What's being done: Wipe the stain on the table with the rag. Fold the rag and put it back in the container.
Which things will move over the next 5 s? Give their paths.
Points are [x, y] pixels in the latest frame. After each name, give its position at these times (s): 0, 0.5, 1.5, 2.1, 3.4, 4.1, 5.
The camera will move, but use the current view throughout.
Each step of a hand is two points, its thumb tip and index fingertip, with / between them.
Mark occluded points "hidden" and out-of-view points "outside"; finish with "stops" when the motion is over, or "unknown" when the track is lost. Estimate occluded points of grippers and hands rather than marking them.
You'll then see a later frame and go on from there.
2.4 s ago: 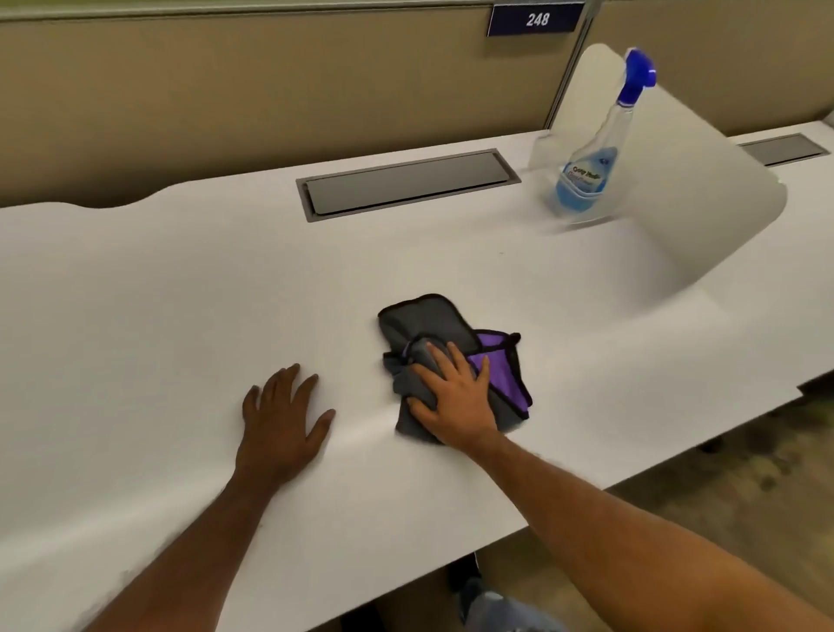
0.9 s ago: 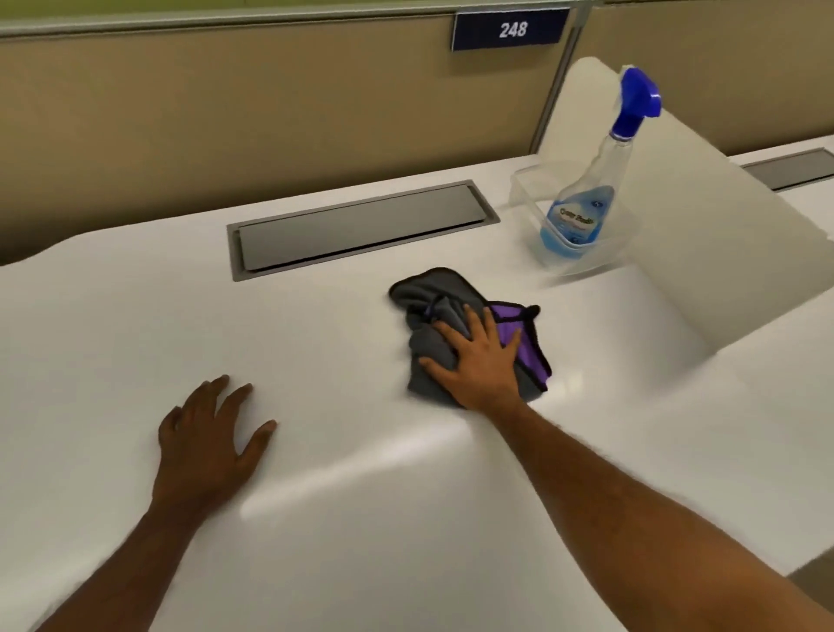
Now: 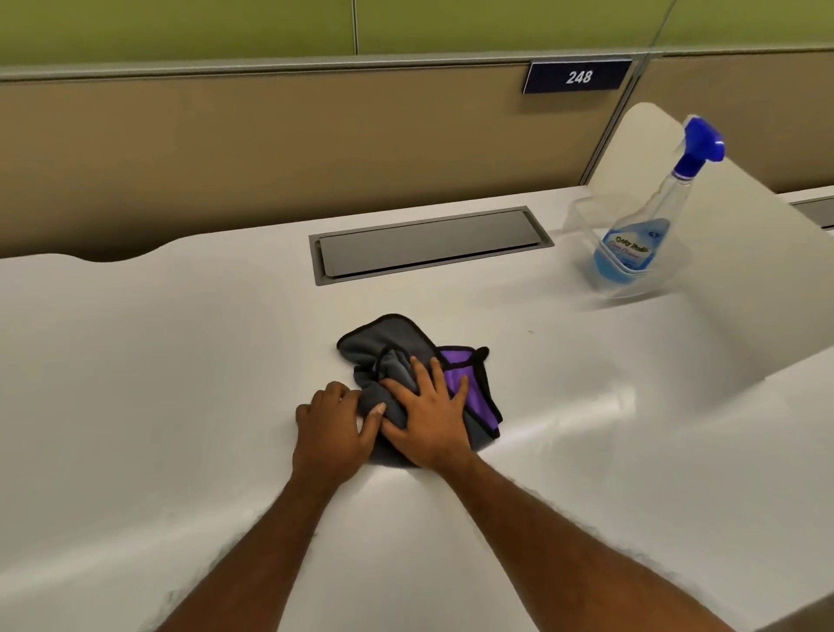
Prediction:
gray and purple rag: [417, 387] [418, 393] [440, 360] [489, 352] [647, 305] [630, 336] [688, 306]
left hand: [377, 405]/[361, 406] [397, 392]/[373, 389] [385, 370]/[343, 296] [410, 357]/[423, 303] [563, 271]/[552, 251] [580, 297]/[573, 282] [621, 302]/[621, 269]
right hand: [376, 413]/[384, 375] [466, 386]/[495, 361] [510, 366]/[542, 326] [538, 388]/[531, 297] [677, 278]/[686, 246] [674, 326]/[667, 298] [708, 298]/[691, 276]

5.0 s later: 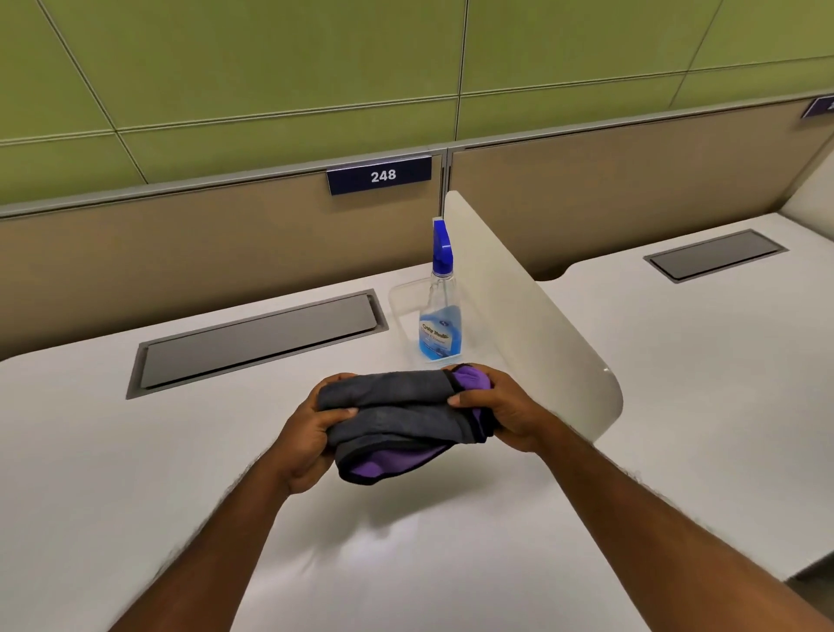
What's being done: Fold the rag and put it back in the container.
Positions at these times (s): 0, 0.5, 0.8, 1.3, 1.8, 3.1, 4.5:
gray and purple rag: [404, 420] [413, 427] [410, 427] [420, 427] [420, 427] [413, 428] [438, 318]
blue spray bottle: [440, 300] [440, 300] [440, 300] [440, 300] [434, 278] [418, 265] [418, 265]
left hand: [355, 415]/[361, 378] [377, 416]/[366, 397] [378, 414]/[351, 394] [381, 381]/[365, 358] [413, 342]/[391, 339] [391, 417]/[358, 400] [419, 315]/[399, 292]
right hand: [447, 402]/[443, 376] [446, 401]/[459, 385] [445, 406]/[468, 377] [433, 305]/[464, 282] [427, 288]/[437, 273] [446, 401]/[477, 377] [465, 305]/[466, 281]

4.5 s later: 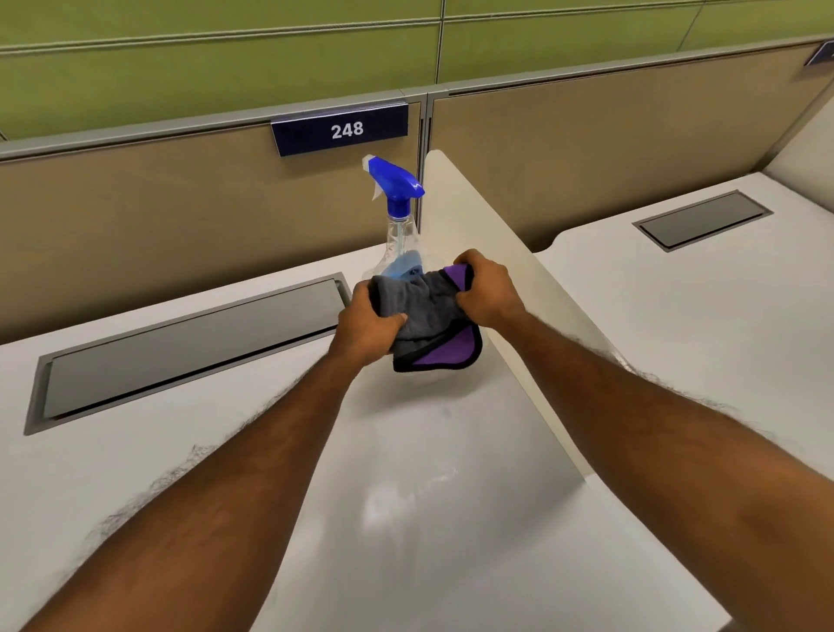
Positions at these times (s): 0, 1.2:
gray and purple rag: [427, 317] [424, 336]
left hand: [403, 313]/[376, 283] [421, 348]/[403, 307]
right hand: [458, 297]/[457, 266] [430, 343]/[427, 334]

